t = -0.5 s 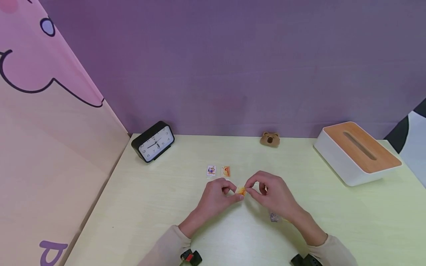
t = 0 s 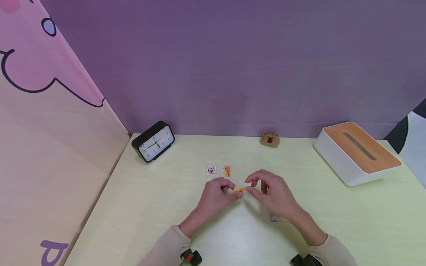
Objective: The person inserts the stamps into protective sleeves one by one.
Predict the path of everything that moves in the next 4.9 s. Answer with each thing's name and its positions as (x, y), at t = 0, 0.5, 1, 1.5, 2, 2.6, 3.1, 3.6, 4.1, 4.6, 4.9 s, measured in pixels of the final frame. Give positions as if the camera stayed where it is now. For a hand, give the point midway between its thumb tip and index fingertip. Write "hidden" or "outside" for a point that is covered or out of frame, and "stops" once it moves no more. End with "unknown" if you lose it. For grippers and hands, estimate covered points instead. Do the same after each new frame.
orange stamp: (240, 189) (243, 190) (244, 191) (241, 181) (240, 173) (240, 174) (239, 174) hidden hidden hidden hidden
clear protective sleeve: (240, 190) (243, 190) (244, 191) (241, 181) (240, 175) (240, 175) (239, 175) hidden hidden hidden hidden
left hand: (246, 192) (247, 192) (246, 189) (243, 178) (242, 172) (242, 170) (252, 171) (260, 172) (263, 175) (262, 180) (260, 183)
right hand: (253, 186) (255, 187) (260, 185) (270, 188) (272, 191) (272, 192) (278, 196) (281, 205) stops

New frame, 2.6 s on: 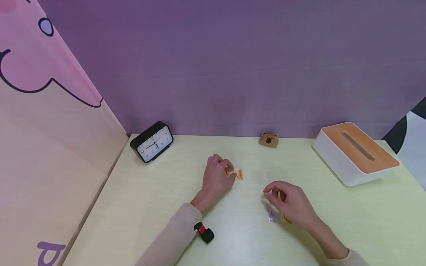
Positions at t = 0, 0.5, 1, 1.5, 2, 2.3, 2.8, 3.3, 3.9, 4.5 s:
pale purple stamp: (272, 214) (272, 214) (272, 214) (272, 214) (272, 214) (272, 214) (270, 213) (267, 207) (258, 188) (250, 185)
clear protective sleeve: (256, 178) (256, 178) (256, 178) (256, 178) (256, 181) (254, 184) (253, 194) (246, 193) (245, 192) (244, 190)
left hand: (241, 171) (251, 172) (259, 172) (262, 175) (261, 180) (258, 183) (255, 189) (250, 190) (248, 189) (247, 187)
right hand: (271, 192) (276, 196) (280, 205) (279, 205) (277, 206) (278, 206) (278, 205) (276, 200) (270, 187) (263, 186)

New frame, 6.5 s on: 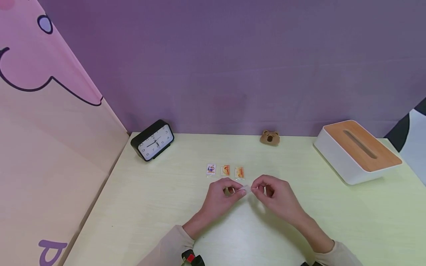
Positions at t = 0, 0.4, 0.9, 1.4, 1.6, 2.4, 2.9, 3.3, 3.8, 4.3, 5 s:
pale purple stamp: (247, 188) (247, 188) (245, 188) (245, 185) (247, 189) (253, 189) (256, 181) (257, 178) (256, 176) stops
clear protective sleeve: (246, 189) (246, 189) (245, 188) (245, 185) (247, 189) (253, 190) (256, 182) (257, 179) (256, 176) stops
left hand: (252, 189) (252, 189) (252, 189) (250, 186) (253, 188) (255, 187) (258, 179) (259, 175) (257, 172) (257, 169) (269, 171)
right hand: (258, 187) (260, 186) (258, 187) (260, 186) (261, 187) (272, 187) (283, 193) (289, 198) (293, 203) (292, 209) (295, 208)

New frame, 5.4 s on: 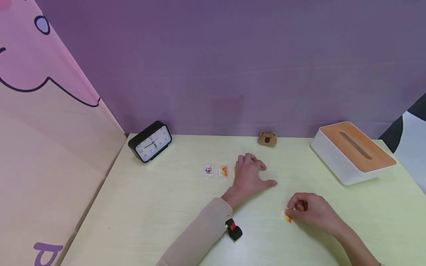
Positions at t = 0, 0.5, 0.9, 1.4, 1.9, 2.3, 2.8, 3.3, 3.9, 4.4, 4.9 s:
yellow and orange stamp: (287, 216) (287, 216) (287, 216) (277, 217) (263, 209) (259, 197) (250, 189) (248, 193) (249, 196) (247, 195) (246, 199)
clear protective sleeve: (272, 177) (271, 180) (267, 177) (251, 190) (240, 199) (242, 202) stops
left hand: (276, 174) (276, 178) (271, 176) (254, 185) (245, 193) (245, 196) (247, 198) (248, 199) stops
right hand: (292, 209) (292, 209) (292, 208) (285, 210) (273, 203) (268, 193) (262, 186) (258, 190) (259, 194) (259, 190) (259, 194)

